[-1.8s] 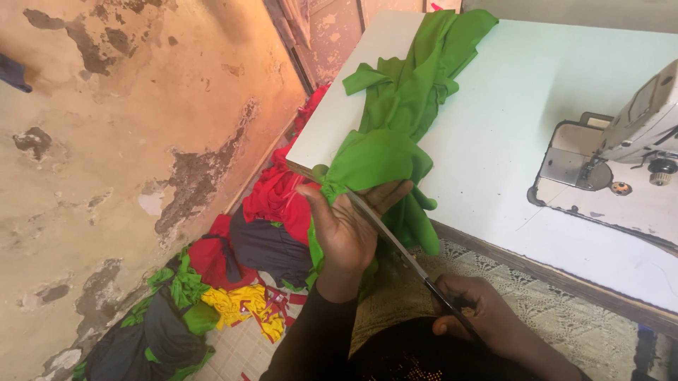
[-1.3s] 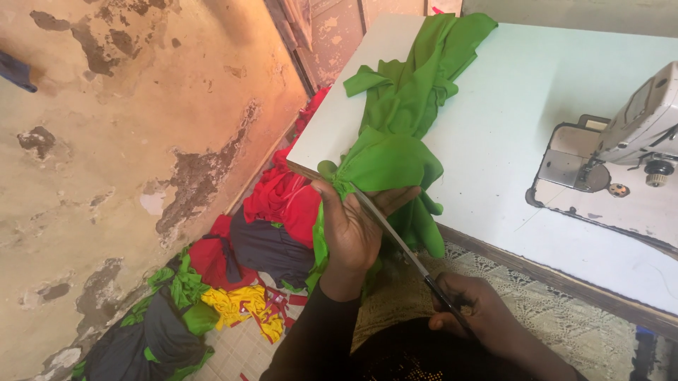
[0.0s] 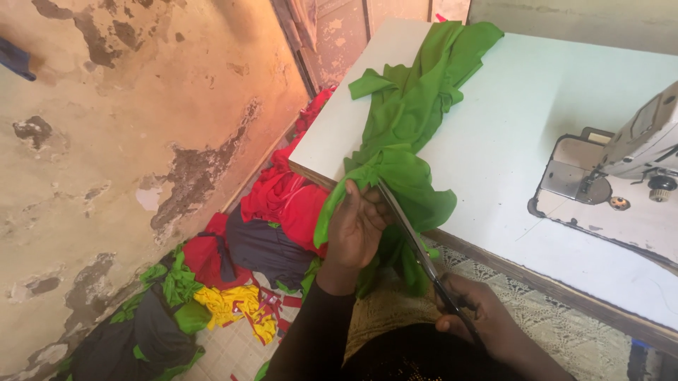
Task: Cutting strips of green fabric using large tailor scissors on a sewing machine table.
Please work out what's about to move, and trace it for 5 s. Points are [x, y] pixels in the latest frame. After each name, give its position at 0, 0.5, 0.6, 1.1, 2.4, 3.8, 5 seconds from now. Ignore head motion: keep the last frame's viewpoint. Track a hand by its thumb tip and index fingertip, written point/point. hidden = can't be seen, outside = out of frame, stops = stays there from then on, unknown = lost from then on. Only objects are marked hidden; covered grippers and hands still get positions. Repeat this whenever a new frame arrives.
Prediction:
large black-handled tailor scissors: [428, 265] [429, 261] [426, 266] [417, 276] [406, 277] [390, 286] [405, 283]
long bunched green fabric: [400, 148] [402, 144] [400, 146] [391, 153] [384, 170] [363, 191] [350, 164]
left hand: [349, 185]/[392, 186] [351, 174]/[382, 152] [343, 176]/[389, 157] [323, 183]/[357, 156] [382, 233]/[386, 223] [193, 234]/[230, 229] [271, 200]/[308, 187]
right hand: [434, 321]/[443, 312] [437, 321]/[449, 315] [433, 322]/[449, 316] [422, 328]/[447, 319] [423, 338]/[452, 324] [416, 339]/[446, 325] [421, 337]/[446, 327]

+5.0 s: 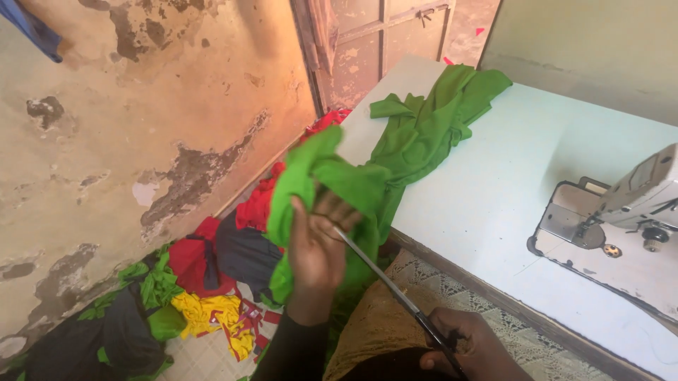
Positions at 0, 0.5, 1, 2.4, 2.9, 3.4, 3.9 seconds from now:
large black-handled tailor scissors: [405, 302] [423, 292] [424, 285] [414, 292] [381, 274] [335, 329] [368, 310]
long bunched green fabric: [371, 178] [396, 171] [395, 170] [386, 176] [387, 194] [382, 219] [359, 189]
left hand: [290, 202]/[328, 194] [349, 213]/[394, 202] [355, 217]/[381, 180] [345, 225]/[344, 183] [347, 236]/[341, 237] [301, 274]/[326, 283] [265, 221]/[285, 219]
right hand: [416, 357]/[441, 350] [431, 356]/[441, 347] [425, 346]/[449, 346] [426, 340]/[423, 339] [395, 331]/[426, 327] [370, 378]/[392, 352] [396, 361]/[412, 345]

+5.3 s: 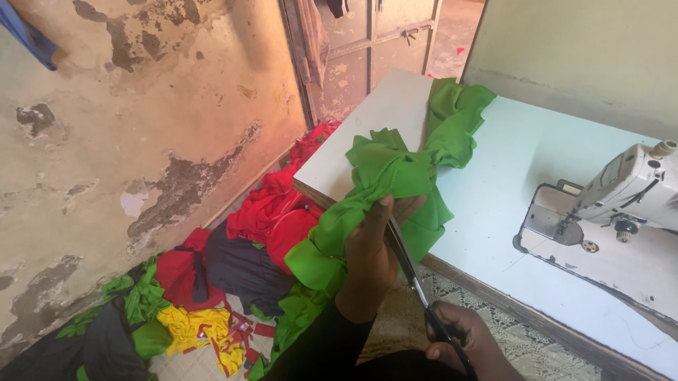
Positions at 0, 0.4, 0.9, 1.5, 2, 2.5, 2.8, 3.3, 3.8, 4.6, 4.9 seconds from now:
large black-handled tailor scissors: [416, 288] [429, 285] [423, 284] [389, 293] [378, 294] [402, 300] [396, 300] [414, 289] [416, 283] [410, 283] [411, 281]
long bunched green fabric: [390, 180] [401, 182] [403, 175] [405, 189] [386, 201] [341, 170] [382, 195] [393, 182] [396, 177] stops
left hand: [388, 201]/[404, 187] [380, 201]/[418, 194] [373, 199]/[407, 180] [398, 218]/[404, 205] [324, 226]/[343, 217] [231, 184]/[270, 182] [321, 198]/[347, 210] [357, 200]/[404, 188] [356, 196]/[398, 192] [338, 199]/[386, 182] [342, 201]/[390, 184]
right hand: [422, 345]/[435, 342] [427, 340]/[439, 339] [420, 334]/[452, 338] [401, 353]/[433, 337] [393, 352]/[425, 333] [408, 359]/[430, 338] [414, 358]/[419, 345] [421, 343]/[430, 340] [418, 335]/[433, 335] stops

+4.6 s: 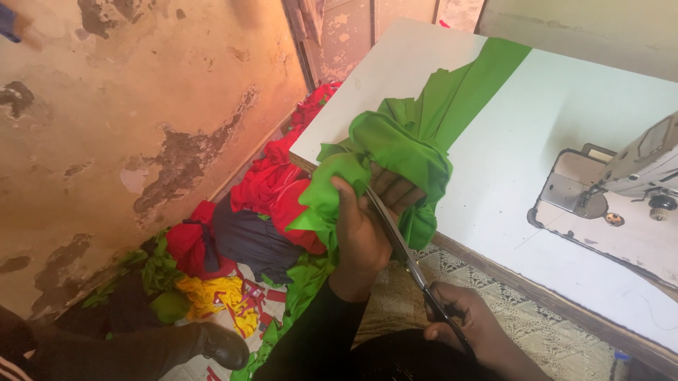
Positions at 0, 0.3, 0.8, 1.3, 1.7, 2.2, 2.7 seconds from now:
large black-handled tailor scissors: [414, 270] [416, 267] [414, 269] [442, 263] [437, 259] [442, 226] [465, 192]
long bunched green fabric: [392, 153] [397, 154] [395, 151] [374, 174] [345, 189] [368, 180] [388, 180]
left hand: [333, 184]/[387, 162] [337, 186]/[392, 164] [312, 181]/[357, 158] [335, 176]/[325, 154] [264, 168]/[274, 186] [296, 217]/[300, 201] [290, 178]/[306, 172]
right hand: [420, 330]/[434, 323] [420, 325]/[435, 320] [422, 326]/[439, 324] [445, 325]/[446, 320] [438, 317]/[442, 318] [422, 290]/[433, 278] [431, 244]/[439, 232]

